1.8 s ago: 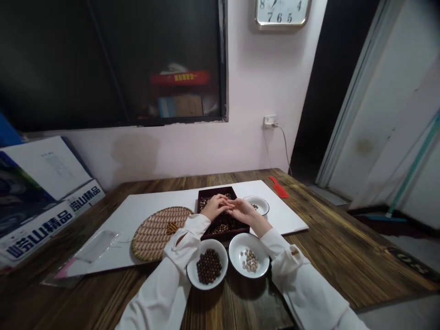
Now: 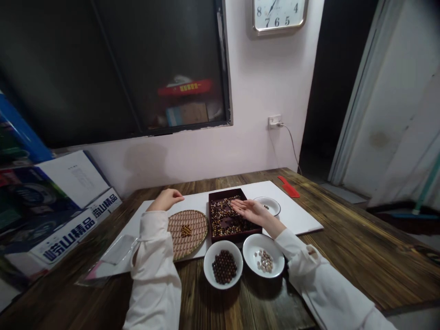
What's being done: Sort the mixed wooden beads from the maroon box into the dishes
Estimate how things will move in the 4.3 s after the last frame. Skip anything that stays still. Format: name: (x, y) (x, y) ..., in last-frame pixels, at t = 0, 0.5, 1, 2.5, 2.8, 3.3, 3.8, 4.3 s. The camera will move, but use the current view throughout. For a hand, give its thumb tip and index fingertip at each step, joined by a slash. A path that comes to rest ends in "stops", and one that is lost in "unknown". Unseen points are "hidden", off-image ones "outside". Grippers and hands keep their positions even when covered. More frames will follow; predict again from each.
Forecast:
small tan wooden bead: (184, 198) (175, 208) (174, 208) hidden hidden hidden hidden hidden
left hand: (185, 198)/(183, 201) (177, 210)/(175, 211) (175, 211)/(175, 212) (177, 209)/(177, 205) (177, 208)/(176, 204) (180, 207)/(177, 204) (207, 204)/(207, 200) (236, 208)/(239, 206)
right hand: (243, 204)/(235, 199) (243, 204)/(235, 198) (243, 204)/(236, 198) (243, 204)/(236, 197) (243, 204)/(236, 197) (242, 203)/(236, 197) (246, 213)/(235, 197) (245, 212)/(232, 198)

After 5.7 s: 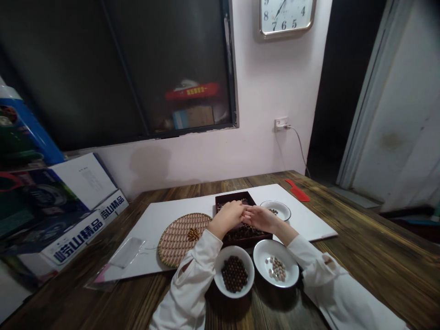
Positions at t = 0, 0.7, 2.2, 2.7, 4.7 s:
small tan wooden beads: hidden (221, 201) (187, 200) (187, 200) (184, 220)
left hand: (243, 216)/(243, 215) (221, 200)/(222, 202) (188, 200)/(187, 201) (188, 200)/(187, 202) (193, 219)/(185, 223)

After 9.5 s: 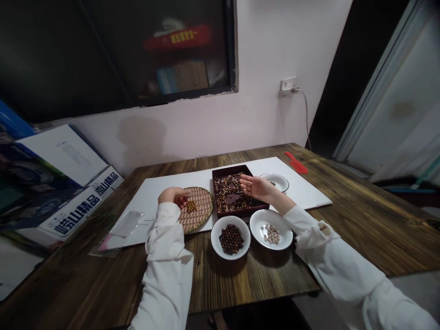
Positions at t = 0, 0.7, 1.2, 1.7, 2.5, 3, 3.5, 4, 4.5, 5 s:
small tan wooden beads: (186, 199) (184, 204) (184, 208) (184, 208) (185, 208) (185, 208) hidden hidden hidden hidden
left hand: (190, 191)/(188, 201) (177, 197)/(176, 200) (185, 212)/(184, 212) stops

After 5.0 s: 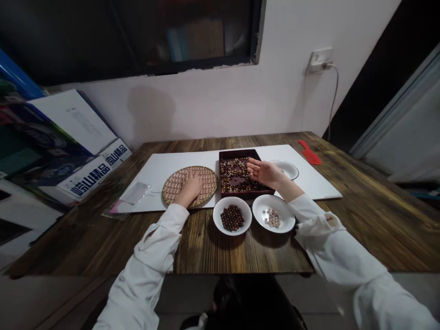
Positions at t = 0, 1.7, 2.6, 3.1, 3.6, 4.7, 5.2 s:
light brown wooden bead: hidden hidden (243, 182) (250, 171) (258, 166) (253, 170) (253, 173)
left hand: (200, 181)/(198, 175) (230, 192)/(230, 196) stops

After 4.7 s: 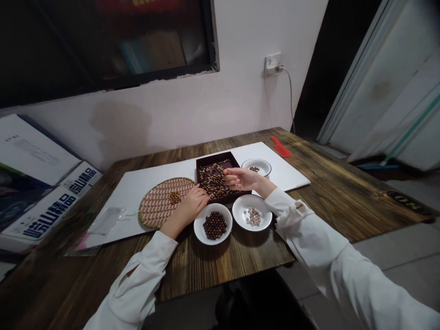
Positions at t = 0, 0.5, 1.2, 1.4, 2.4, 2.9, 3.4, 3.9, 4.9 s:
light brown wooden bead: (226, 172) (226, 176) (226, 177) (226, 176) (227, 179) (225, 180) (221, 180) (220, 181) (222, 176)
left hand: (209, 199)/(211, 203) (209, 199)/(210, 204) (209, 199)/(209, 204) (209, 199)/(209, 204) (209, 198)/(210, 202) (209, 199)/(210, 203) (209, 199)/(210, 203) (210, 197)/(213, 197) (256, 220)/(253, 216)
right hand: (227, 170)/(228, 173) (225, 174)/(230, 180) (225, 176)/(234, 180) (226, 176)/(234, 181) (226, 176)/(235, 181) (226, 177)/(228, 183) (227, 183)/(219, 182) (226, 181)/(217, 180) (224, 175)/(220, 176)

